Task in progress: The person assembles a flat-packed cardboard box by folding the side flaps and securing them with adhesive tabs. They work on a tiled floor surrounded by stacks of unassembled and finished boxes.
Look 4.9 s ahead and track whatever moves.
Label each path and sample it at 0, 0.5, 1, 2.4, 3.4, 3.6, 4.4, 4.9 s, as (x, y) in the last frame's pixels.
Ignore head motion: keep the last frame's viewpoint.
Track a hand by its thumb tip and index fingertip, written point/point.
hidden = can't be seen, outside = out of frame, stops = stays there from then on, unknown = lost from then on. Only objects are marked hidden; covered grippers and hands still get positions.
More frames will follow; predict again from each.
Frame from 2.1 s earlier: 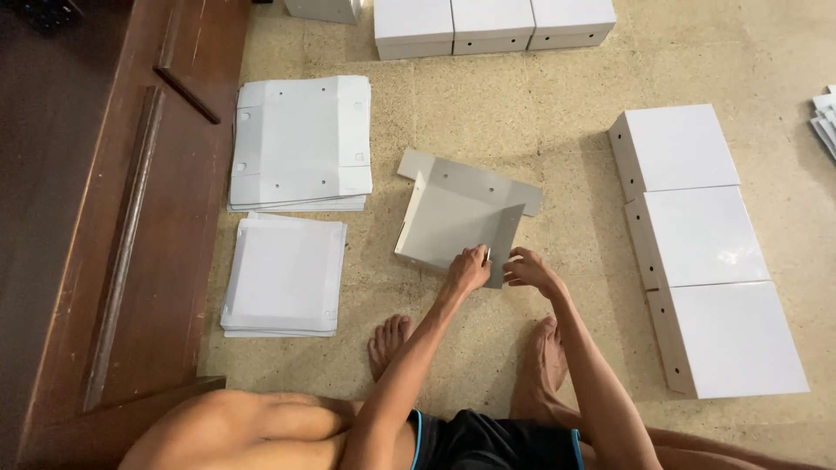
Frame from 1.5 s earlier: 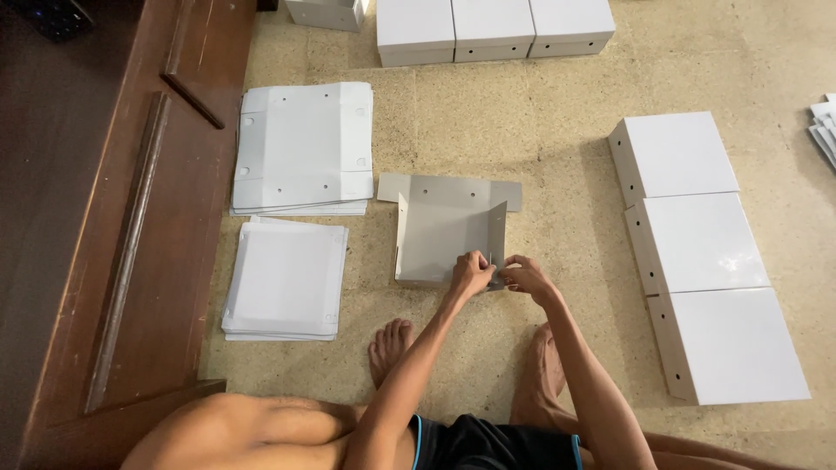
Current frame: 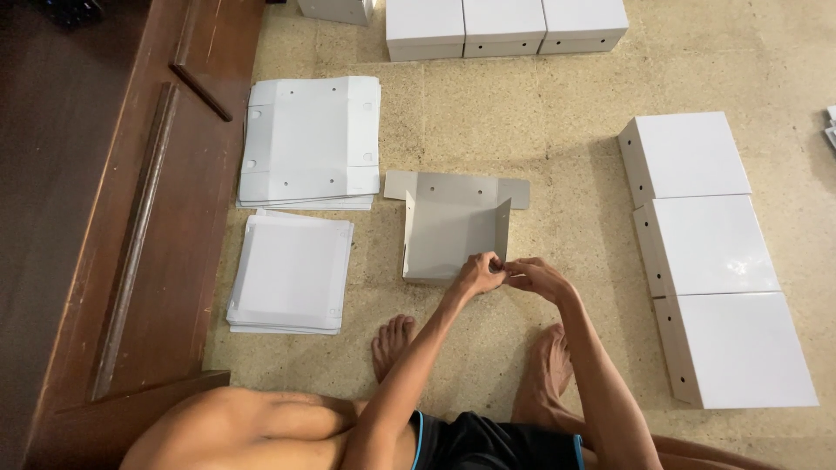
grey and white folding cardboard box: (456, 228) (473, 232) (479, 246) stops
left hand: (511, 276)/(501, 273) (481, 306)/(488, 286) (451, 281)/(451, 288) stops
right hand: (503, 265)/(501, 268) (496, 284)/(504, 287) (480, 290)/(472, 289) (477, 293)/(477, 282) (471, 292)/(469, 282) (478, 289)/(473, 279) (489, 289)/(489, 276) (489, 288)/(489, 276)

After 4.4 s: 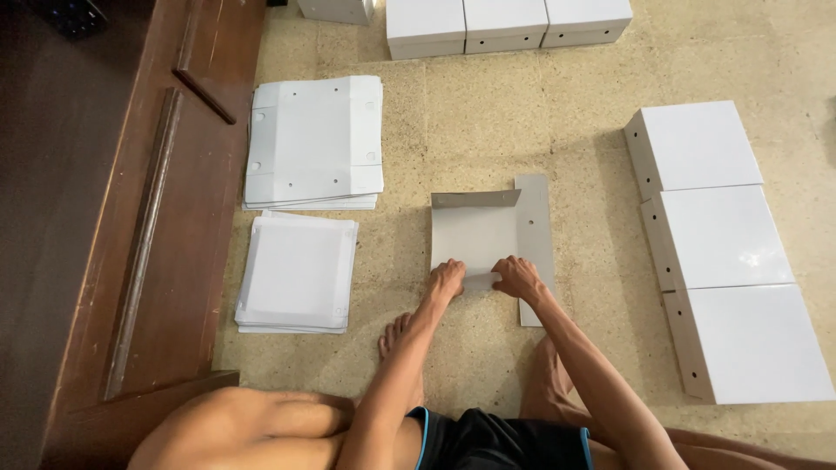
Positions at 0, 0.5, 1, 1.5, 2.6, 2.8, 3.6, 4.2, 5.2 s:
grey and white folding cardboard box: (485, 243) (485, 243) (485, 245) (487, 245) (486, 215) (473, 203) (475, 205) (472, 201) (476, 211)
left hand: (457, 281)/(457, 279) (456, 282)/(456, 280) (457, 281)/(456, 279) (458, 281)/(457, 281) (429, 227)/(425, 204) (446, 237)/(413, 225) (437, 264)/(430, 248) (456, 269)/(450, 253) (452, 275)/(450, 260)
right hand: (495, 286)/(494, 273) (494, 285)/(494, 273) (493, 285)/(494, 272) (495, 285)/(496, 273) (457, 268)/(462, 239) (482, 248)/(476, 244) (522, 256)/(527, 247) (498, 271)/(497, 258) (498, 278)/(497, 262)

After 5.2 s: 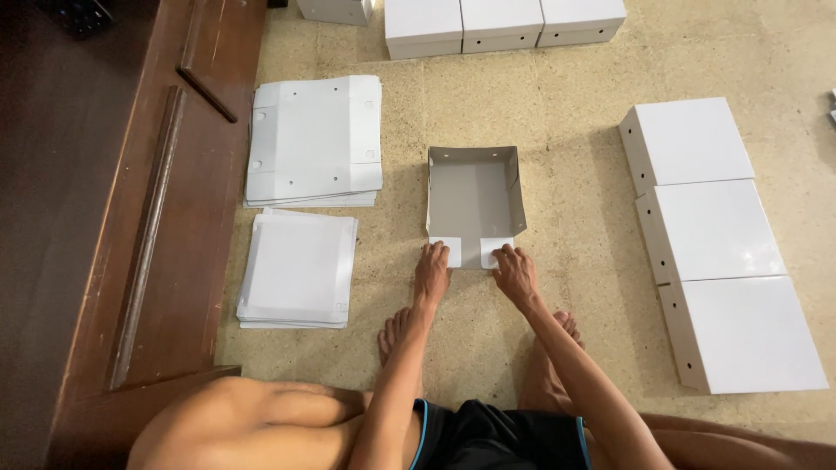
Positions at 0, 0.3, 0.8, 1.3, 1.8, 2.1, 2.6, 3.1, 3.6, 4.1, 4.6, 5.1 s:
grey and white folding cardboard box: (473, 205) (473, 206) (472, 202) (476, 217) (476, 218) (476, 240) stops
left hand: (450, 268)/(448, 253) (449, 269)/(445, 255) (434, 235)/(410, 225) (436, 233)/(431, 245) (433, 247)/(429, 243) (430, 267)/(422, 259) (432, 263)/(424, 254) (426, 269)/(410, 246) (462, 277)/(462, 274) stops
right hand: (495, 271)/(494, 256) (494, 270)/(495, 259) (516, 238)/(522, 238) (520, 235)/(522, 251) (524, 236)/(520, 240) (518, 266)/(519, 263) (448, 273)/(456, 246) (488, 282)/(479, 278) (486, 282)/(484, 273) (478, 287)/(480, 275) (486, 284)/(487, 275) (500, 277)/(496, 272)

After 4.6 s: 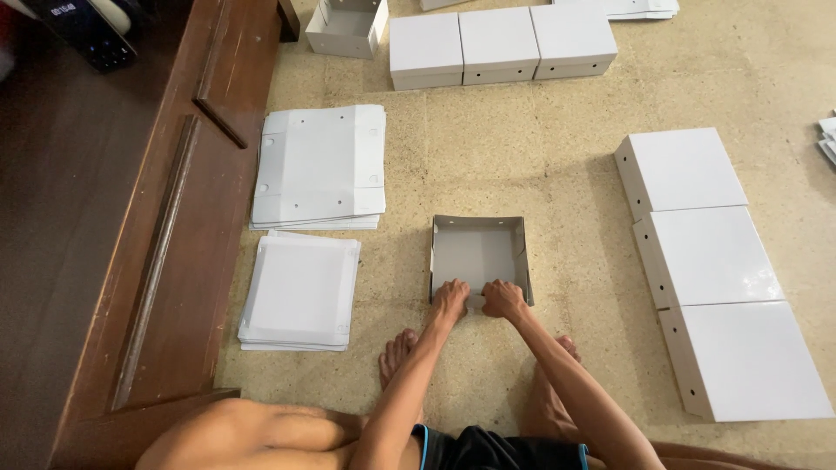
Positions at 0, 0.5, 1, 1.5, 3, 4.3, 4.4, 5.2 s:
grey and white folding cardboard box: (479, 261) (479, 261) (478, 261) (480, 261) (482, 262) (486, 259) (484, 258) (487, 245)
left hand: (462, 298)/(462, 298) (461, 298)/(460, 298) (456, 299)/(457, 300) (460, 301)/(462, 299) (462, 300)/(462, 299) (457, 275)/(453, 257) (436, 277)/(428, 262) (444, 271)/(439, 271)
right hand: (488, 307)/(488, 298) (501, 300)/(497, 295) (501, 302)/(497, 295) (487, 303)/(487, 299) (486, 306)/(491, 299) (500, 300)/(494, 296) (489, 302)/(486, 296) (448, 289)/(449, 276)

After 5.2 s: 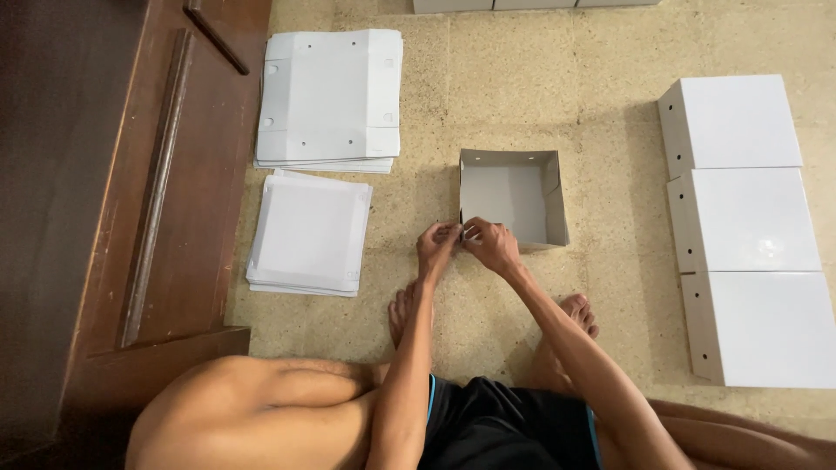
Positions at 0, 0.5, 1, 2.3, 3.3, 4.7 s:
left hand: (461, 225)/(456, 225) (451, 212)/(449, 208) (462, 219)/(454, 211) (463, 222)/(456, 221) (464, 230)/(460, 225) (468, 231)/(463, 228)

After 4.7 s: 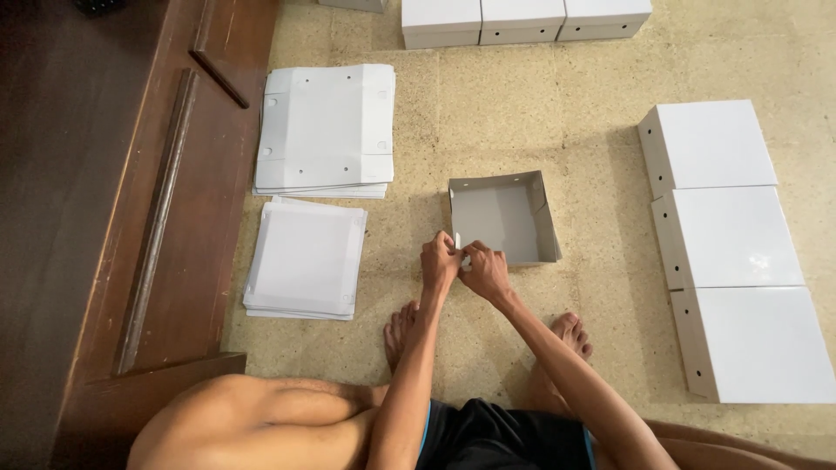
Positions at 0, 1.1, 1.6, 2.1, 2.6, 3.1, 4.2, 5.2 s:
grey and white folding cardboard box: (503, 219) (502, 221) (503, 218) (505, 216) (501, 226) (486, 236) stops
left hand: (458, 252)/(453, 250) (466, 259)/(450, 246) (468, 256)/(453, 252) (473, 260)/(462, 264) (483, 278)/(483, 256) (469, 278)/(471, 280) (471, 266)/(471, 267) (475, 290)/(476, 282)
right hand: (459, 266)/(463, 258) (464, 264)/(464, 259) (469, 271)/(465, 262) (482, 274)/(480, 270) (527, 274)/(521, 269) (511, 286)/(507, 279) (506, 280)/(498, 269) (499, 287)/(500, 279)

